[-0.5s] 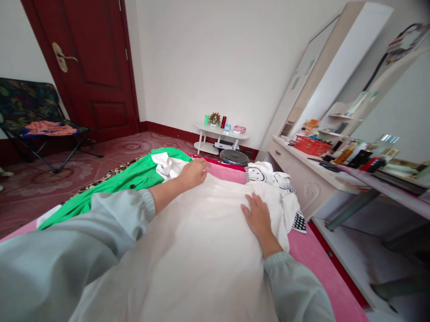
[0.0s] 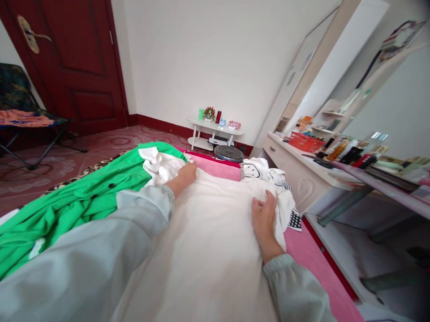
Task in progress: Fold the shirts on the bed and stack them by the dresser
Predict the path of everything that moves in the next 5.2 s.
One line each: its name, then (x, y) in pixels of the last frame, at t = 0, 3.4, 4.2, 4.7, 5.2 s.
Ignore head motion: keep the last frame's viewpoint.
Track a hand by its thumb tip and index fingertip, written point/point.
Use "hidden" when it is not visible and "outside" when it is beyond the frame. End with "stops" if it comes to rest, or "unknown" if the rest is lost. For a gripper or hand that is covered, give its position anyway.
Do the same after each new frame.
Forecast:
white T-shirt with pastel lettering: (208, 240) (189, 276) (198, 236) (197, 239) (220, 236)
left hand: (193, 173)/(196, 163) outside (164, 172)/(155, 168) (175, 149)/(176, 148) (203, 216)/(210, 210)
right hand: (256, 198)/(267, 189) outside (200, 230)/(193, 230) (201, 230)/(193, 231) (200, 230)/(197, 238)

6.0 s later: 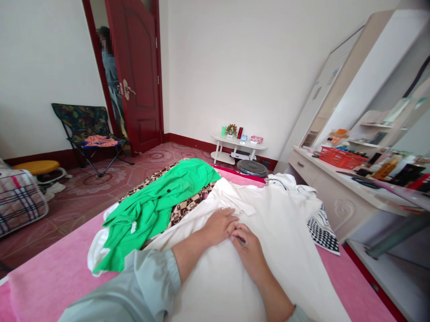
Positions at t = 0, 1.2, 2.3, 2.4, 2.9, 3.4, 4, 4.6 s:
white T-shirt with pastel lettering: (250, 241) (253, 243) (252, 244) (247, 248) (233, 252) (229, 252) (238, 256) (252, 256)
left hand: (235, 225)/(240, 221) (235, 223)/(240, 221) (234, 231)/(237, 223) (226, 257)/(230, 229) (166, 248)/(178, 232) (145, 268)/(138, 270) (162, 279)/(155, 283) (242, 227)/(246, 215)
right hand: (233, 236)/(230, 241) (234, 236)/(230, 242) (233, 237)/(229, 242) (233, 236)/(228, 238) (236, 234)/(231, 231) (239, 217)/(239, 209) (253, 185)/(254, 180) (256, 205)/(258, 200)

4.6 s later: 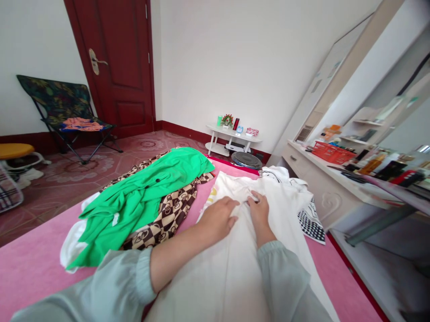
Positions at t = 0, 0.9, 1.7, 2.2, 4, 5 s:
white T-shirt with pastel lettering: (243, 246) (238, 235) (233, 234) (236, 233) (238, 239) (246, 269)
left hand: (234, 219)/(239, 207) (214, 207)/(221, 205) (215, 209)/(222, 205) (211, 207)/(217, 187) (213, 207)/(220, 191) outside
right hand: (249, 196)/(251, 191) (227, 179)/(229, 186) (225, 170)/(226, 173) (224, 179)/(223, 176) (238, 188)/(237, 182) unknown

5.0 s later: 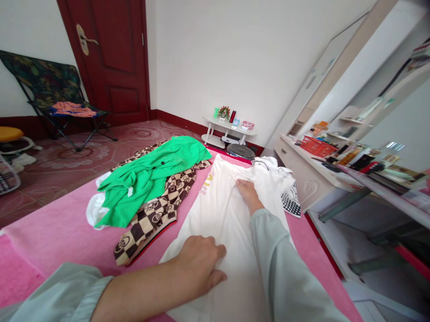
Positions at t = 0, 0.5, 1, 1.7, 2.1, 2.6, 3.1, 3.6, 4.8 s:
white T-shirt with pastel lettering: (236, 228) (238, 226) (239, 226) (236, 229) (239, 223) (241, 216) (239, 214) (238, 212) (242, 214)
left hand: (224, 276)/(219, 261) (222, 265)/(232, 266) (219, 274)/(228, 270) (175, 277)/(184, 273) unknown

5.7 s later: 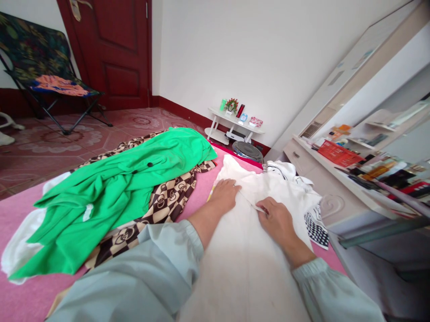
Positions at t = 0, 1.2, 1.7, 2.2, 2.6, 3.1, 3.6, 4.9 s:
white T-shirt with pastel lettering: (252, 240) (252, 239) (254, 238) (256, 240) (248, 253) (251, 279) (252, 290) (231, 240)
left hand: (231, 195)/(241, 188) (234, 196)/(240, 187) (232, 196)/(240, 187) (233, 195)/(240, 187) (237, 178)/(234, 171) (243, 201)/(243, 195) (262, 163)/(263, 161) (234, 177)/(237, 175)
right hand: (264, 210)/(258, 206) (259, 214)/(256, 210) (308, 197)/(315, 200) (328, 197)/(326, 195) (325, 286)/(320, 264) outside outside (241, 284)/(232, 267)

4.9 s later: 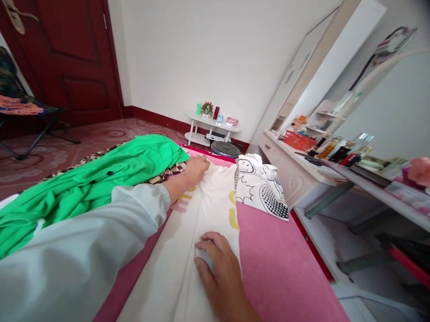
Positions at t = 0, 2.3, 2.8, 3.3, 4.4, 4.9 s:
white T-shirt with pastel lettering: (200, 228) (204, 229) (206, 228) (206, 224) (198, 259) (190, 292)
left hand: (203, 173)/(207, 171) (217, 188)/(218, 192) (208, 189)/(207, 186) (197, 179)/(198, 179) (153, 255)/(175, 234) outside
right hand: (204, 261)/(195, 249) (222, 177)/(226, 178) (223, 172)/(224, 167) (223, 168)/(226, 163) (239, 265)/(230, 241) outside

